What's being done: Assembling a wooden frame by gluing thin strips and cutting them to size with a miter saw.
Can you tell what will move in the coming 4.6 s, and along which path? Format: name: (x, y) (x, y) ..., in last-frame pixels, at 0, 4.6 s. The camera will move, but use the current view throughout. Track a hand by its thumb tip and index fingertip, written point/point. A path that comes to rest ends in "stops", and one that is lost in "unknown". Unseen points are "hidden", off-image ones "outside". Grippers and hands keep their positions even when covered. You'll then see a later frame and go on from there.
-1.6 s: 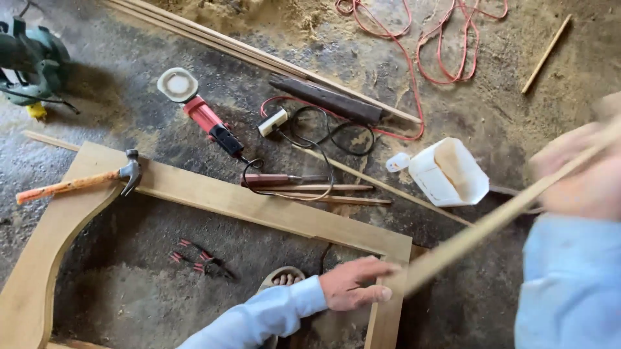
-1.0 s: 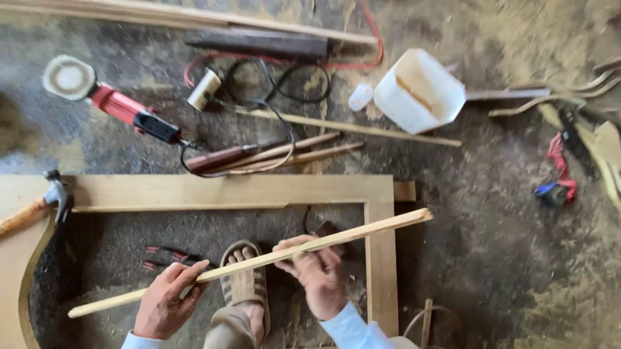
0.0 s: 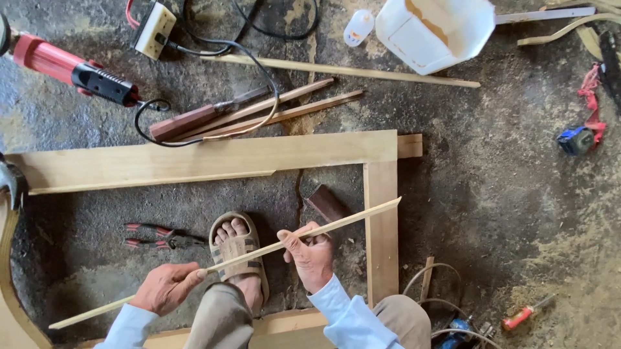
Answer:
right hand: (280, 233)/(294, 244) outside

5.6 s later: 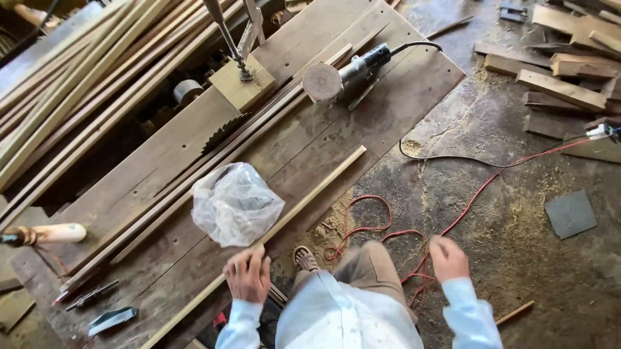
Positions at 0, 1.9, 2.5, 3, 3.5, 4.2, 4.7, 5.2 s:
thin pale wooden strip: (257, 246) (262, 237) (262, 237) (267, 232) (266, 231) (267, 229) (276, 225) (278, 223)
angle grinder with orange sanding disc: (349, 75) (537, 171) (515, 151) (474, 190) (380, 208) (424, 174) (427, 194) (374, 212)
left hand: (267, 258)/(262, 248) (473, 208)/(461, 199) (437, 181)/(428, 165) (304, 207)/(297, 203) (303, 208)/(297, 201) (304, 205)/(298, 201) (315, 202)/(305, 193) (315, 202)/(308, 192)
right hand: (434, 244)/(432, 238) (533, 154)/(520, 142) (505, 125)/(501, 130) (455, 198)/(464, 193) (374, 213)/(388, 197) (407, 183)/(418, 173) (412, 198)/(416, 183) (372, 211)/(385, 197)

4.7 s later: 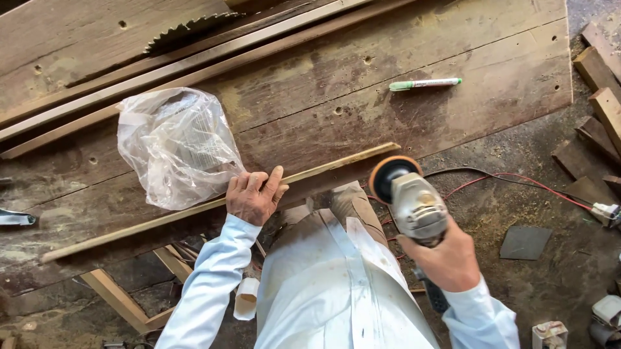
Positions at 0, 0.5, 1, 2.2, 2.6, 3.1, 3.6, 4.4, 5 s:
thin pale wooden strip: (223, 201) (227, 200) (226, 201) (225, 196) (228, 195) (232, 191) (233, 191) (236, 187) (230, 186)
angle grinder with orange sanding disc: (419, 215) (354, 205) (414, 192) (432, 210) (411, 207) (402, 200) (410, 183) (399, 192) (420, 162)
left hand: (287, 184)/(279, 168) (286, 185)/(284, 169) (285, 186)/(284, 170) (289, 181)/(287, 165) (289, 184)/(289, 165) stops
right hand: (401, 240)/(416, 218) (349, 229)/(372, 214) (392, 211)/(417, 204) (412, 230)/(430, 218) (391, 225)/(412, 214) (383, 220)/(406, 209) (393, 202)/(416, 194) (385, 210)/(412, 202) (400, 179)/(426, 173)

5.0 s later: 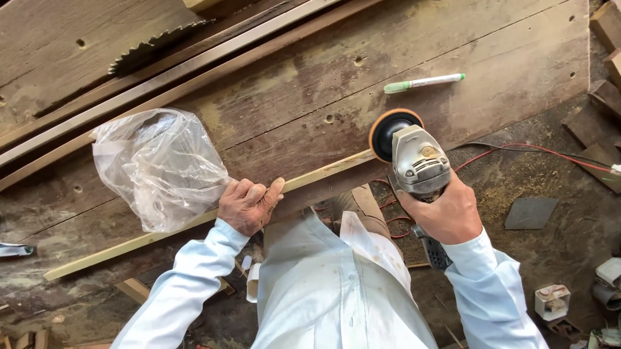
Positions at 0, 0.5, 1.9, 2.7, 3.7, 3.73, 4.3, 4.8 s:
thin pale wooden strip: (219, 212) (221, 212) (230, 209) (224, 207) (229, 211) (230, 213) (240, 210) (241, 217)
angle grinder with orange sanding disc: (420, 170) (361, 194) (423, 180) (389, 178) (489, 212) (499, 214) (506, 247) (464, 238)
right hand: (399, 189)/(426, 180) (356, 221)/(383, 202) (399, 203)/(429, 192) (375, 203)/(405, 191) (460, 228)/(475, 221) (468, 232)/(483, 225) (479, 259)/(494, 249) (443, 258)/(464, 242)

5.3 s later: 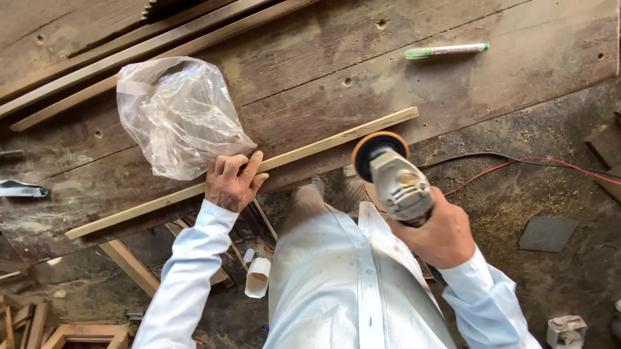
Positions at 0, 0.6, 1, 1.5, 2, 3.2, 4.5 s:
thin pale wooden strip: (243, 173) (240, 174) (241, 170) (239, 170) (236, 171) (348, 145) (345, 151)
angle grinder with orange sanding disc: (402, 192) (333, 182) (409, 163) (368, 173) (425, 160) (384, 188) (550, 138)
left hand: (265, 176)/(261, 155) (266, 172)/(264, 152) (264, 171)/(266, 151) (265, 169)/(266, 150) (264, 171)/(263, 153) (256, 183)/(253, 163) (256, 184)/(251, 163)
right hand: (389, 216)/(416, 200) (333, 212)/(362, 194) (397, 189)/(428, 177) (369, 204)/(397, 187) (411, 186)/(442, 171) (366, 218)/(394, 199) (516, 158)/(528, 157)

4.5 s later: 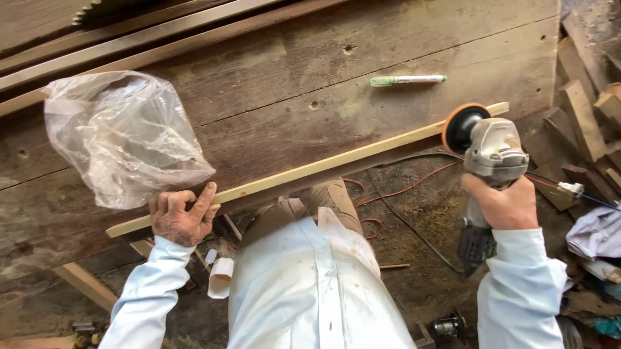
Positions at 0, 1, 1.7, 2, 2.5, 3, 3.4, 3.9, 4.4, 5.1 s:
thin pale wooden strip: (310, 169) (309, 168) (309, 117) (118, 110) (252, 176) (251, 181) (249, 185) (241, 187) stops
angle grinder with orange sanding disc: (493, 163) (431, 181) (531, 227) (521, 248) (512, 251) (468, 237) (348, 212) (315, 200) (450, 158) (414, 165)
left hand: (217, 205)/(211, 183) (216, 207)/(215, 185) (280, 144)/(279, 137) (152, 124)/(164, 123) (243, 181)/(256, 190) (221, 195)/(222, 190) (223, 201)/(226, 195) (225, 194)/(228, 193) stops
right hand: (464, 179)/(475, 177) (408, 207)/(428, 202) (508, 224)/(505, 228) (501, 241)/(495, 247) (484, 251)/(488, 252) (440, 245)/(454, 238) (335, 237)/(361, 218) (313, 232)/(341, 211) (424, 180)/(443, 175) (391, 190)/(418, 182)

